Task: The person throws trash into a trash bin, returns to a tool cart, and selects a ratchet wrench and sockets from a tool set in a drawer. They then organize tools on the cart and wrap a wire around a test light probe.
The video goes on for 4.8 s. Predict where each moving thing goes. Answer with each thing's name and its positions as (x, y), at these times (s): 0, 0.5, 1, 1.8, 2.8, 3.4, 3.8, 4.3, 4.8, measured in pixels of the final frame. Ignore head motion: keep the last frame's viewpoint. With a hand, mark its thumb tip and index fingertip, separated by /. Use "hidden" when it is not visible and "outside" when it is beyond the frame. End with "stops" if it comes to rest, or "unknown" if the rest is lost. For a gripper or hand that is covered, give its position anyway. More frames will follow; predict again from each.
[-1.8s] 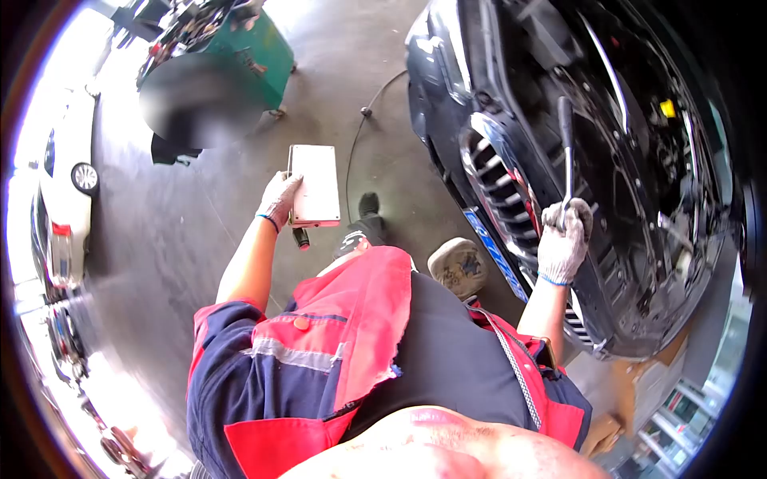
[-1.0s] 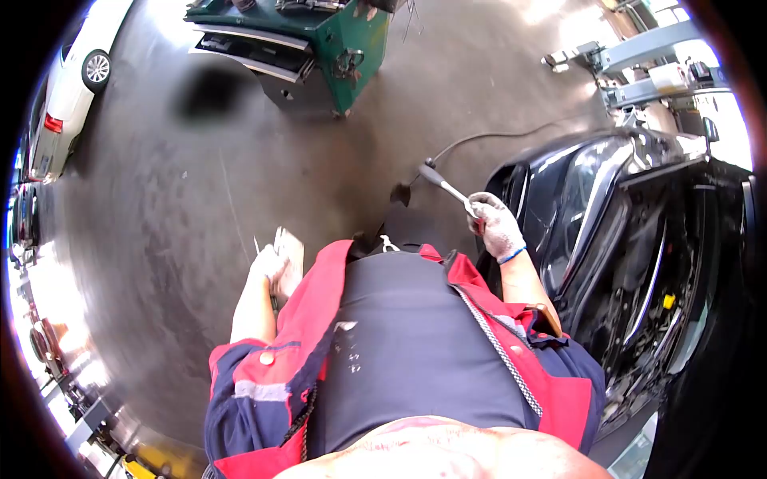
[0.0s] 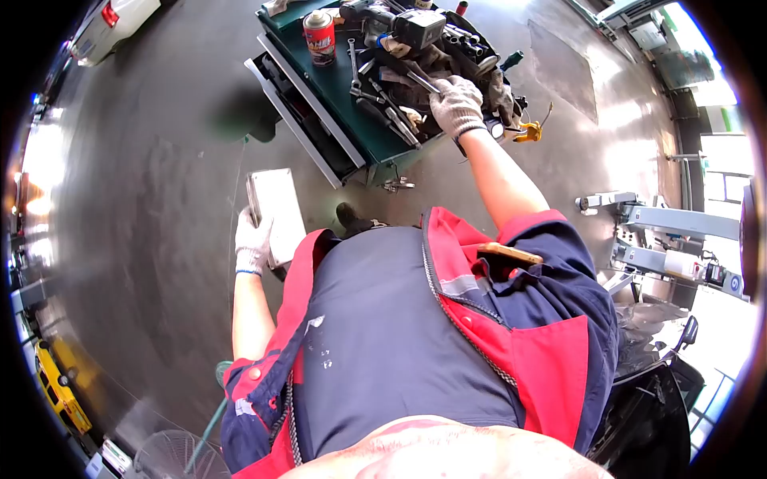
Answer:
flat white metal box: (277, 213) (391, 103) (384, 82) (378, 96) (478, 62) (481, 65) (472, 63) stops
green-handled screwdriver: hidden (358, 155) hidden hidden (372, 120) (403, 97) hidden hidden hidden
left hand: (268, 213)/(257, 206) (390, 98)/(374, 78) (367, 73)/(373, 73) (364, 86)/(364, 89) (376, 63)/(372, 63) (412, 71)/(404, 64) unknown
right hand: (433, 92)/(435, 86) (418, 75)/(392, 89) (428, 78)/(413, 54) (416, 113)/(399, 109) (484, 70)/(489, 71) (491, 86)/(505, 71) (440, 74)/(436, 57) (362, 160)/(347, 150) (297, 236)/(281, 224)

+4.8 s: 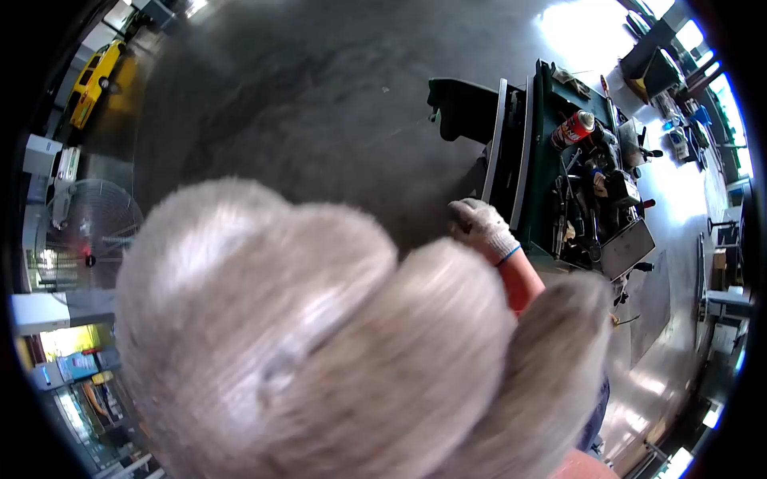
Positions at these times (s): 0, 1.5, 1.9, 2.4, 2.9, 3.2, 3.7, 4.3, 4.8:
folded beige paper tissue: hidden hidden (582, 125) (582, 125) (585, 129) (595, 115) (571, 76) (492, 55) outside
crumpled beige paper tissue: hidden hidden hidden (572, 223) (572, 223) (570, 225) (613, 124) (566, 48) hidden
right hand: (455, 225)/(454, 205) (453, 132)/(463, 143) (500, 142)/(509, 153) (522, 151)/(528, 160) (514, 177)/(517, 193) (576, 226)/(571, 241) (614, 132)/(618, 131) (573, 58)/(566, 49) outside

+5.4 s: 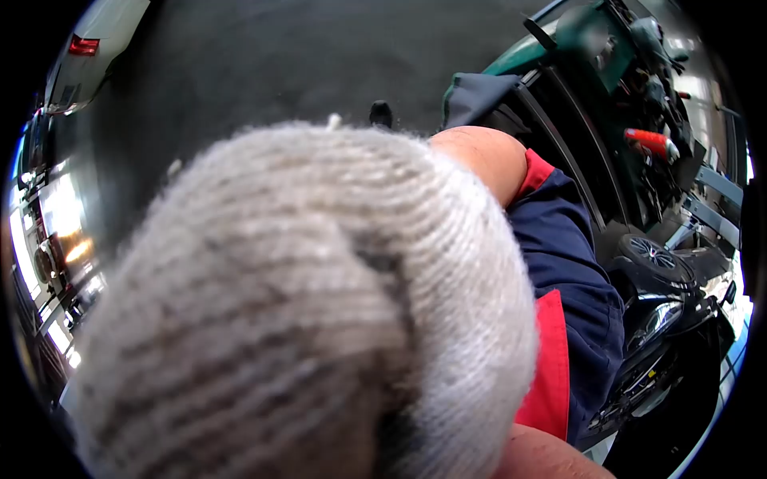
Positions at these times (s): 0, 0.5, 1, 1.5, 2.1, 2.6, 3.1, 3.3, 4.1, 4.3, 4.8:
left hand: (285, 132)/(290, 118) outside outside unknown

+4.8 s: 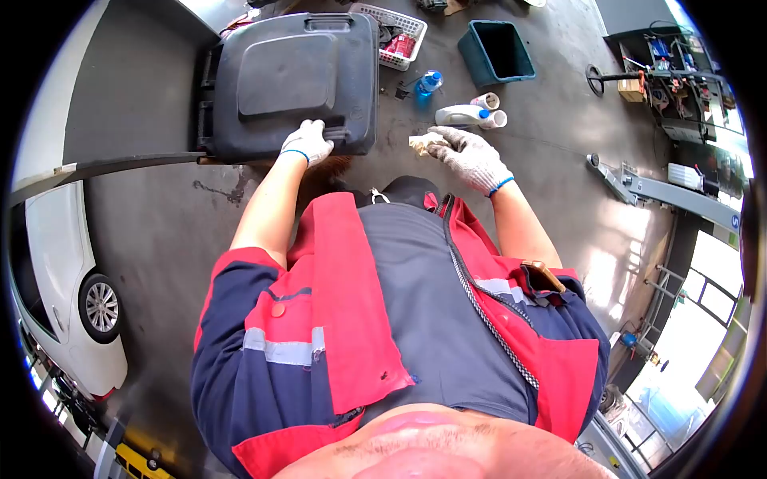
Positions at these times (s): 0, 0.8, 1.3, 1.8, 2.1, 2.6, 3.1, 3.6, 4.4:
gray trash bin lid: (294, 84) (293, 128) (293, 128) hidden hidden hidden hidden hidden hidden
left hand: (328, 144)/(318, 127) (342, 302)/(337, 305) (393, 355)/(393, 354) (383, 413)/(384, 411) (404, 414)/(408, 409) (371, 449)/(373, 444) outside outside outside
right hand: (432, 148)/(437, 135) (369, 196)/(359, 184) (336, 276)/(332, 271) (290, 333)/(289, 326) (278, 411)/(277, 411) (301, 469)/(296, 464) (266, 469)/(261, 463) outside outside

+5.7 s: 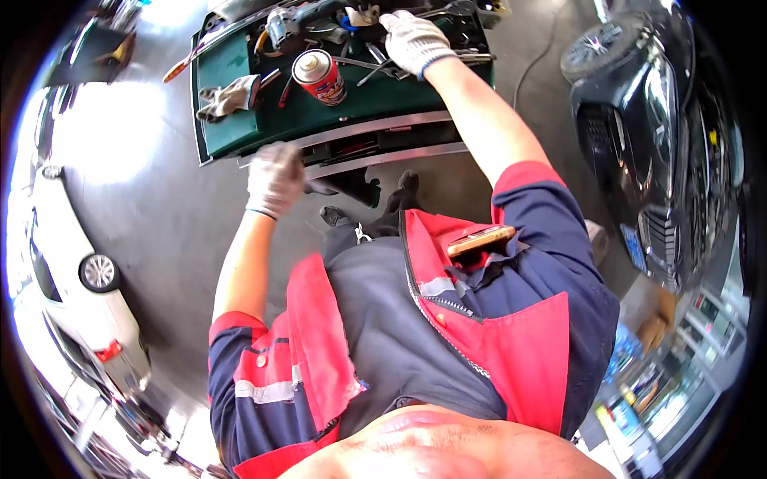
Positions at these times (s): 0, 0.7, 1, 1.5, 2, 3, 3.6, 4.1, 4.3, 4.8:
ratchet wrench with black grip: (436, 12) (455, 14) (466, 16) (490, 21) (324, 256) (412, 158) (250, 250) (281, 276) (279, 266) (278, 268)
tool drawer with socket set: (378, 148) (355, 158) (353, 169) (348, 194) (325, 207) stops
chrome extension bar: hidden hidden hidden hidden hidden hidden hidden hidden (442, 84) (398, 142)
left hand: (296, 162)/(296, 145) (301, 203)/(289, 186) (302, 242)/(293, 221) (291, 281)/(288, 275) (293, 301)/(291, 292) (292, 293)/(291, 290) (244, 207)/(250, 211) (290, 288)/(280, 279) (289, 284)/(280, 279) (285, 284)/(278, 279)
right hand: (389, 32)/(387, 21) outside outside (512, 1)/outside (338, 208)/(341, 225) (416, 106)/(418, 113) (373, 52)/(381, 47) (456, 13)/(461, 14) (435, 75)/(428, 92) (406, 131)/(415, 136)

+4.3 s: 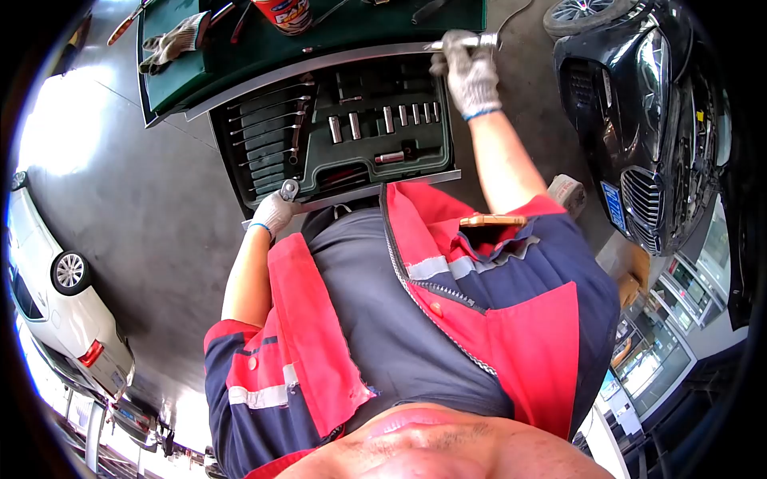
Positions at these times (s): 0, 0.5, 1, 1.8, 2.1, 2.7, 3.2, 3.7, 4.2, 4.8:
ratchet wrench with black grip: (289, 192) (288, 194) (286, 193) (281, 195) (279, 195) (301, 186) (254, 197) (251, 205) (261, 186) (285, 180)
chrome extension bar: (461, 43) (402, 78) (404, 77) stops
chrome extension bar: hidden hidden hidden hidden (380, 101) (310, 153) (367, 96) (389, 94) (398, 94) (398, 94)
left hand: (304, 206)/(291, 204) (300, 206)/(289, 205) (303, 204)/(288, 202) (295, 208)/(288, 205) (301, 184)/(301, 179) (299, 144)/(304, 141) (234, 163)/(239, 161) (232, 178)/(235, 170) (237, 153)/(242, 131) (257, 148)/(271, 134)
right hand: (452, 35)/(442, 44) (406, 69)/(412, 73) (382, 63)/(378, 64) outside (385, 115)/(376, 110) (316, 157)/(315, 153) (366, 104)/(370, 77) (386, 117)/(406, 82) outside (285, 158)/(294, 150)

